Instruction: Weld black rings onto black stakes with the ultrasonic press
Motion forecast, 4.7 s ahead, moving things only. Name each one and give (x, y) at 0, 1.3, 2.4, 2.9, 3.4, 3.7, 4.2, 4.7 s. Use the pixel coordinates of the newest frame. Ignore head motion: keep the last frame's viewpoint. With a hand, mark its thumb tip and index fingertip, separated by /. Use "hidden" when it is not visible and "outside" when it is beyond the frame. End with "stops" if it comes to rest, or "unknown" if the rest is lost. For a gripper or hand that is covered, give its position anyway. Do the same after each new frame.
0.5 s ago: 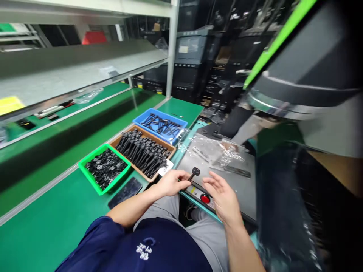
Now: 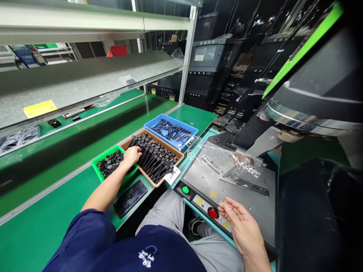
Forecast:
clear plastic film: (227, 159) (223, 170) (225, 151) (218, 146) (219, 151) (216, 150) (215, 149) (217, 153)
left hand: (142, 154)/(141, 151) (205, 167)/(210, 170) (204, 137)/(206, 137) (203, 134)/(199, 133) (199, 139)/(196, 139) (194, 138)/(187, 134) (192, 139)/(187, 131) (186, 143)/(186, 140)
right hand: (225, 204)/(225, 199) (221, 185)/(223, 188) (282, 168)/(285, 172) (255, 165)/(259, 169) (261, 168)/(265, 172) (260, 168)/(264, 171) (259, 163)/(266, 167) (271, 164)/(269, 169)

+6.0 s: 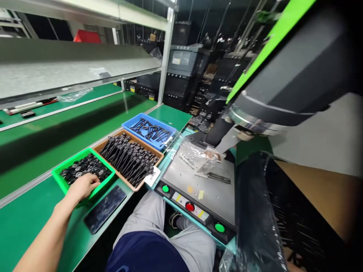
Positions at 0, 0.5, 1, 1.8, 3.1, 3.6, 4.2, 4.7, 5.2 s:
black stake: hidden hidden (304, 234) (193, 204) (196, 205) (213, 215) (214, 199) (209, 174) (218, 159)
black ring: hidden (130, 180) (172, 182) (196, 193) (204, 199) (224, 199) (225, 188) (218, 165) (220, 154)
left hand: (100, 183)/(98, 185) (131, 182)/(126, 182) (171, 186)/(169, 181) (194, 195)/(194, 189) (204, 199)/(203, 196) (198, 178)/(193, 176) (189, 170)/(185, 169) (188, 163)/(184, 163) (185, 164)/(183, 163)

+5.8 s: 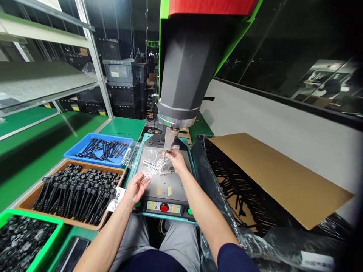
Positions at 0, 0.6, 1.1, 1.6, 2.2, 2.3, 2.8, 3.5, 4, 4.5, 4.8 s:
left hand: (143, 174)/(141, 174) (144, 173)/(142, 173) (143, 176)/(143, 174) (141, 197)/(134, 188) (138, 204)/(132, 195) (138, 205)/(132, 196) (139, 206)/(131, 195) (149, 197)/(144, 189) (152, 180)/(152, 177) (153, 176)/(152, 172) (153, 176)/(151, 172)
right hand: (166, 154)/(167, 150) (182, 153)/(178, 154) (182, 156)/(177, 158) (189, 190)/(191, 185) (191, 211)/(199, 200) (191, 212)/(199, 200) (193, 207)/(197, 199) (165, 168)/(169, 165) (169, 165)/(166, 165) (167, 155)/(169, 151) (167, 153)/(168, 151)

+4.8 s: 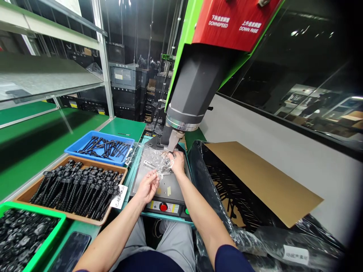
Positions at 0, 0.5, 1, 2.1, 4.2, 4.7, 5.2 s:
black stake: (172, 157) (179, 186) (167, 193) (80, 201) hidden hidden hidden
black ring: (172, 153) (183, 176) (171, 186) hidden hidden hidden hidden
black ring: hidden hidden hidden hidden (99, 211) (119, 206) (131, 196)
left hand: (157, 175)/(155, 171) (155, 188)/(154, 188) (167, 204)/(166, 201) (85, 197)/(84, 196) (98, 213)/(94, 211) (119, 207)/(118, 206) (132, 199)/(131, 195)
right hand: (170, 154)/(170, 152) (182, 178)/(183, 174) (170, 188)/(170, 183) (152, 200)/(153, 193) unknown

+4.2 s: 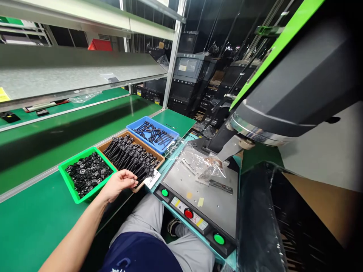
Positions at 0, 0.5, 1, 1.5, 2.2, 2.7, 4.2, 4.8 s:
black stake: hidden hidden (343, 239) (187, 204) (189, 205) (202, 221) (217, 165) (215, 164)
black ring: (136, 179) (151, 184) (163, 182) (187, 194) (193, 197) (208, 202) (224, 161) (221, 160)
left hand: (135, 180)/(133, 177) (150, 186)/(150, 183) (163, 185)/(162, 181) (185, 198)/(184, 194) (191, 197)/(191, 196) (187, 180)/(184, 177) (191, 172)/(190, 167) (190, 171)/(188, 166)

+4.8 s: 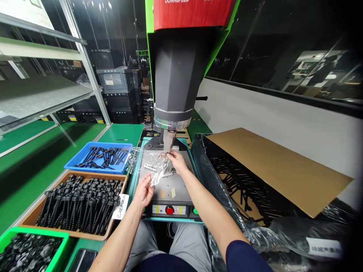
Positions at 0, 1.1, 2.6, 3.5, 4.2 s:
clear plastic film: (155, 165) (155, 163) (154, 157) (154, 157) (156, 164)
left hand: (151, 177)/(149, 174) (150, 178)/(147, 173) (141, 208)/(134, 199) (152, 212)/(146, 198) (155, 181)/(154, 179)
right hand: (167, 154)/(166, 152) (172, 152)/(174, 154) (197, 211)/(202, 199) (171, 176)/(174, 169) (165, 169)/(163, 170)

